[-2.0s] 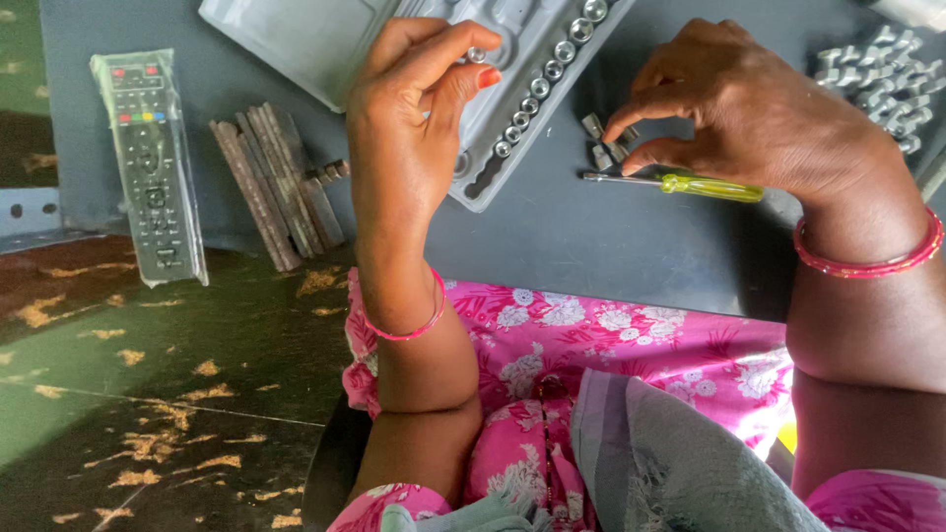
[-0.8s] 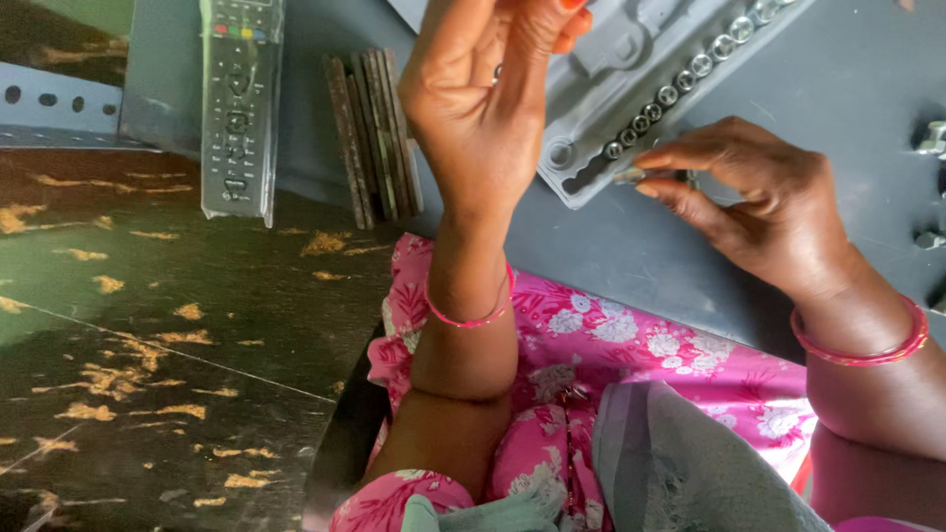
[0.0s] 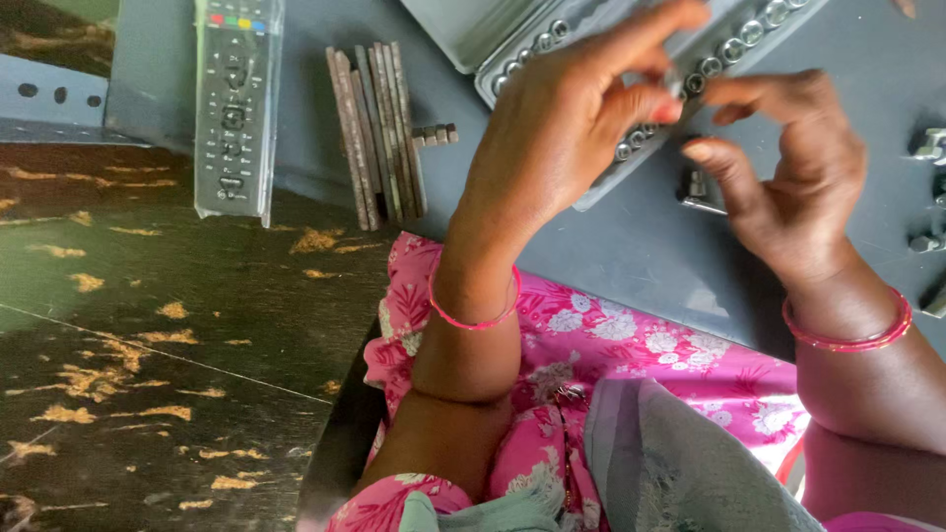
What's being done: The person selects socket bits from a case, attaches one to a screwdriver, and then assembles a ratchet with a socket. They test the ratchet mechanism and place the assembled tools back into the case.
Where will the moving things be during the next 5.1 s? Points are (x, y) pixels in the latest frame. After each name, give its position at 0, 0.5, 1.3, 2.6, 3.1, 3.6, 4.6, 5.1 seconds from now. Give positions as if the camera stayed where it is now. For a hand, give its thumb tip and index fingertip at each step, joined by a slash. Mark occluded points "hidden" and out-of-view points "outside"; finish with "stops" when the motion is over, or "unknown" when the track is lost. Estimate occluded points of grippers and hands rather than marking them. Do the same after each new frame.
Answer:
small chrome socket: (676, 89) (688, 157) (617, 160) (622, 154) (730, 81) outside outside outside
left hand: (661, 95)/(682, 8) (669, 159)/(701, 10) outside/(601, 6) outside outside outside outside outside
right hand: (678, 143)/(719, 100) (682, 171)/(687, 148) (625, 181)/(620, 150) (631, 177)/(640, 143) (741, 87)/(760, 62) outside outside (660, 4)/outside

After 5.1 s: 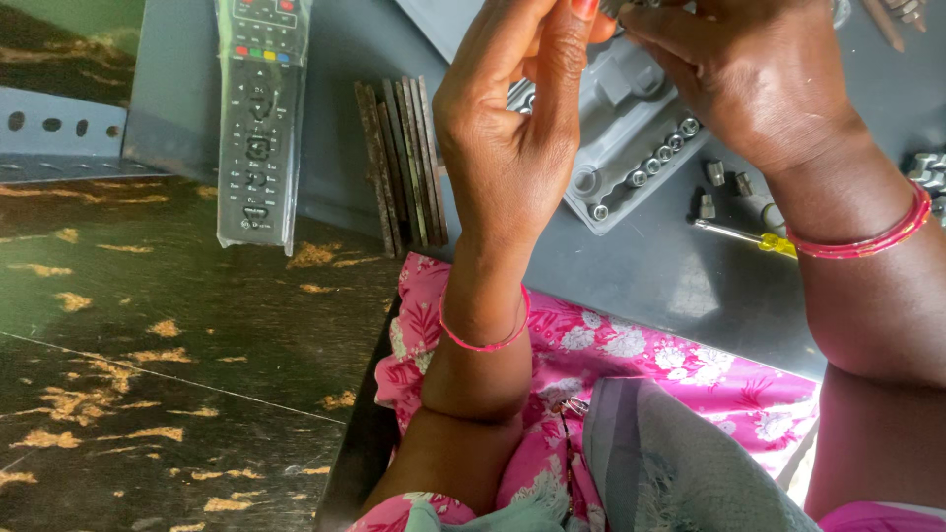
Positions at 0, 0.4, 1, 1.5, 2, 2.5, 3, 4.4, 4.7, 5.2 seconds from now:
small chrome socket: (743, 183) (743, 183) (743, 183) (743, 183) (741, 191) (787, 173) (756, 185) (656, 49) (647, 43) hidden
small chrome socket: (715, 173) (715, 173) (715, 173) (715, 173) (714, 185) (666, 30) (601, 34) (538, 4) (573, 5) (693, 74)
left hand: (585, 7)/outside (588, 7)/outside (612, 18)/outside (748, 117)/(767, 94) (718, 198)/(755, 175) (710, 52)/(733, 32) (621, 54)/(646, 7) (539, 53)/outside (573, 52)/(564, 6) (691, 69)/outside
right hand: (663, 57)/(644, 30) (659, 48)/(635, 22) (757, 166)/(757, 121) (757, 221)/(763, 172) (750, 216)/(762, 180) (796, 194)/(806, 163) (773, 212)/(776, 181) (672, 74)/(673, 32) (684, 76)/(677, 51) (728, 128)/(740, 69)

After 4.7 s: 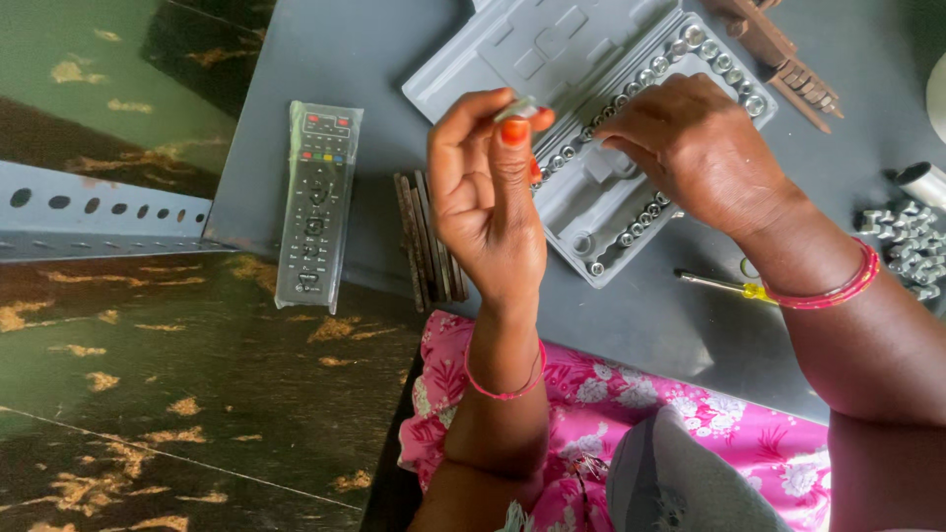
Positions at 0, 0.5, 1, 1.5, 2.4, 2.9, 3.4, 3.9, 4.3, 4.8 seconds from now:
small chrome socket: (516, 111) (614, 146) (626, 131) (591, 143) hidden hidden hidden hidden hidden hidden
left hand: (513, 134)/(505, 110) (603, 141)/(560, 66) (552, 117)/(529, 73) (447, 140)/(469, 115) (471, 132)/(490, 113) (679, 213)/(680, 192) (670, 225)/(684, 208) (660, 230)/(659, 221) (637, 229)/(653, 210) (641, 228)/(649, 217)
right hand: (618, 153)/(607, 136) (645, 178)/(638, 138) (652, 138)/(642, 116) (608, 153)/(608, 133) (771, 210)/(777, 191) (793, 217)/(796, 204) (723, 249)/(716, 231) (720, 254)/(711, 234) stops

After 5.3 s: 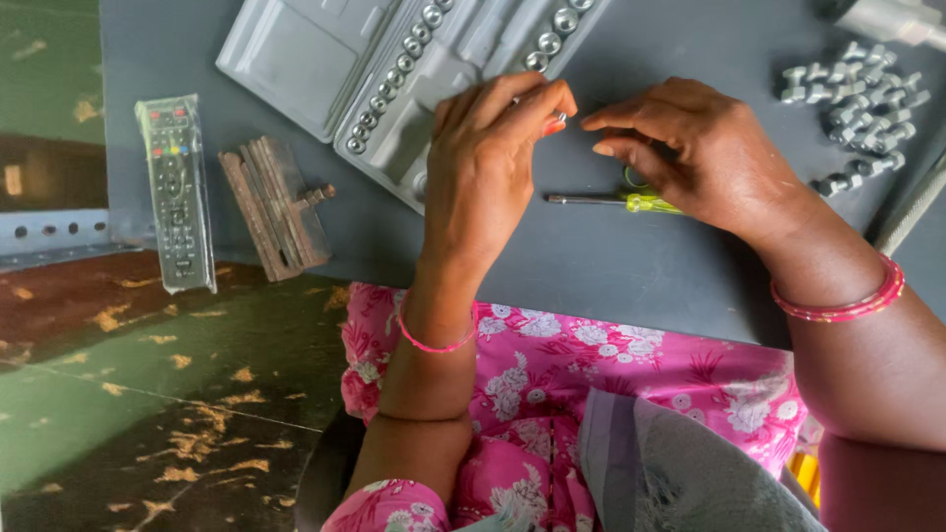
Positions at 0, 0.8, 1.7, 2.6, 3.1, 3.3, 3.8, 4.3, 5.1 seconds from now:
yellow-handled screwdriver: (631, 202) (631, 202) (631, 202) (631, 202) (631, 202) (631, 202) (631, 202) (631, 202) (566, 119)
small chrome socket: (560, 118) (620, 124) (503, 177) (468, 175) (467, 184) stops
left hand: (546, 119)/(565, 100) (536, 101)/(519, 57) (299, 51)/(295, 47) (300, 50)/(308, 55) (303, 47)/(303, 45) (311, 47)/(303, 46) (338, 45)/(292, 9) (357, 42)/(317, 7) (557, 156)/(564, 121)
right hand: (610, 158)/(596, 126) (610, 131)/(627, 109) (510, 192)/(495, 164) (523, 179)/(453, 173) (510, 175)/(461, 172) (530, 161)/(469, 163) (666, 78)/(658, 58) (580, 225)/(603, 196) (589, 102)/(580, 71)

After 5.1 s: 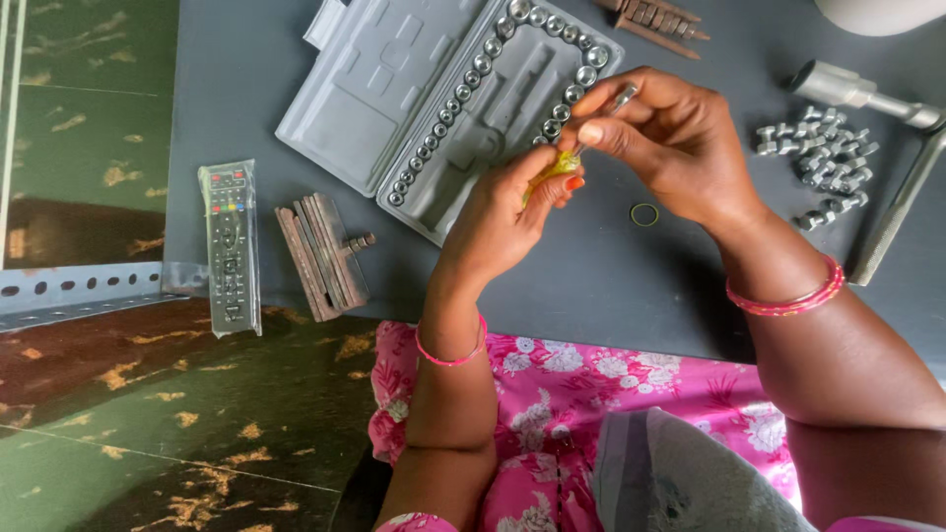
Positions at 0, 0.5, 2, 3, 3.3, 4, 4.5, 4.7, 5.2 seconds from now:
yellow-handled screwdriver: (572, 152) (580, 174) (585, 141) (537, 121) (545, 119) (550, 164) (606, 68) (595, 73) (588, 77)
left hand: (568, 178)/(572, 150) (560, 177)/(569, 225) (548, 148)/(573, 145) (521, 140)/(547, 124) (532, 139)/(540, 132) (460, 133)/(485, 121) (490, 175)/(487, 167) (509, 166)/(509, 157) (512, 177)/(502, 174)
right hand: (594, 130)/(584, 108) (656, 119)/(630, 150) (631, 90)/(635, 83) (553, 140)/(535, 102) (556, 134)/(537, 118) (542, 173)/(529, 219) (605, 86)/(588, 118) (590, 94)/(579, 121) (588, 96)/(576, 118)

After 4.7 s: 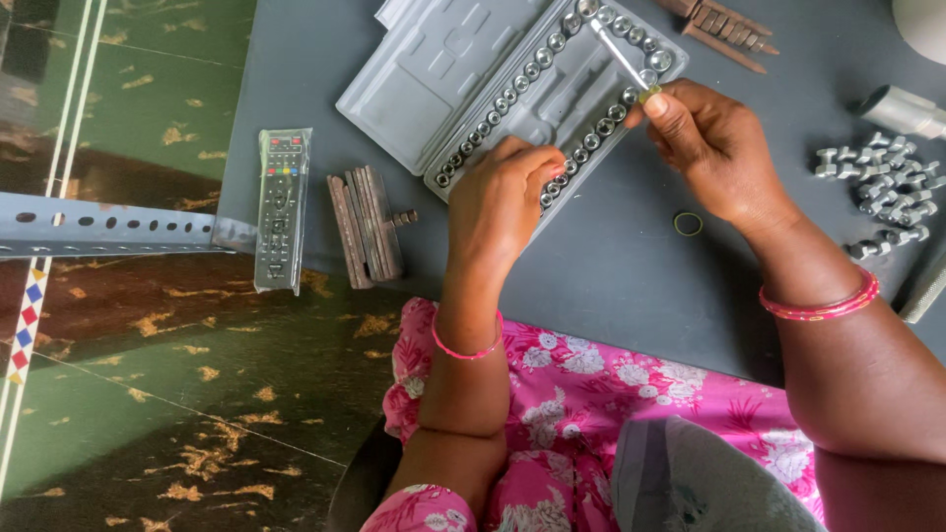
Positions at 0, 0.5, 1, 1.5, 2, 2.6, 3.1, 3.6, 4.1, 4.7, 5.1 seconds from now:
yellow-handled screwdriver: (647, 92) (644, 93) (641, 92) (635, 96) (629, 110) (622, 127) (614, 136) (593, 152) (592, 150) (575, 157) (610, 289)
small chrome socket: hidden hidden hidden hidden (565, 162) (530, 129) (524, 125) (515, 135) (510, 122) (492, 123) (568, 228)
left hand: (558, 164)/(559, 156) (560, 176)/(550, 171) (556, 192)/(546, 176) (558, 185)/(546, 181) (554, 155)/(562, 142) (503, 132)/(510, 107) (502, 127)/(523, 104) (505, 142)/(521, 113) (484, 124)/(508, 98) (475, 120)/(501, 102) (549, 237)/(574, 211)
right hand: (650, 101)/(633, 128) (648, 103)/(630, 126) (646, 101)/(630, 124) (639, 107)/(625, 127) (620, 135)/(626, 107) (620, 151)/(623, 118) (614, 159)/(622, 137) (586, 172)/(599, 160) (582, 171)/(607, 154) (570, 177)/(588, 176) (598, 303)/(598, 301)

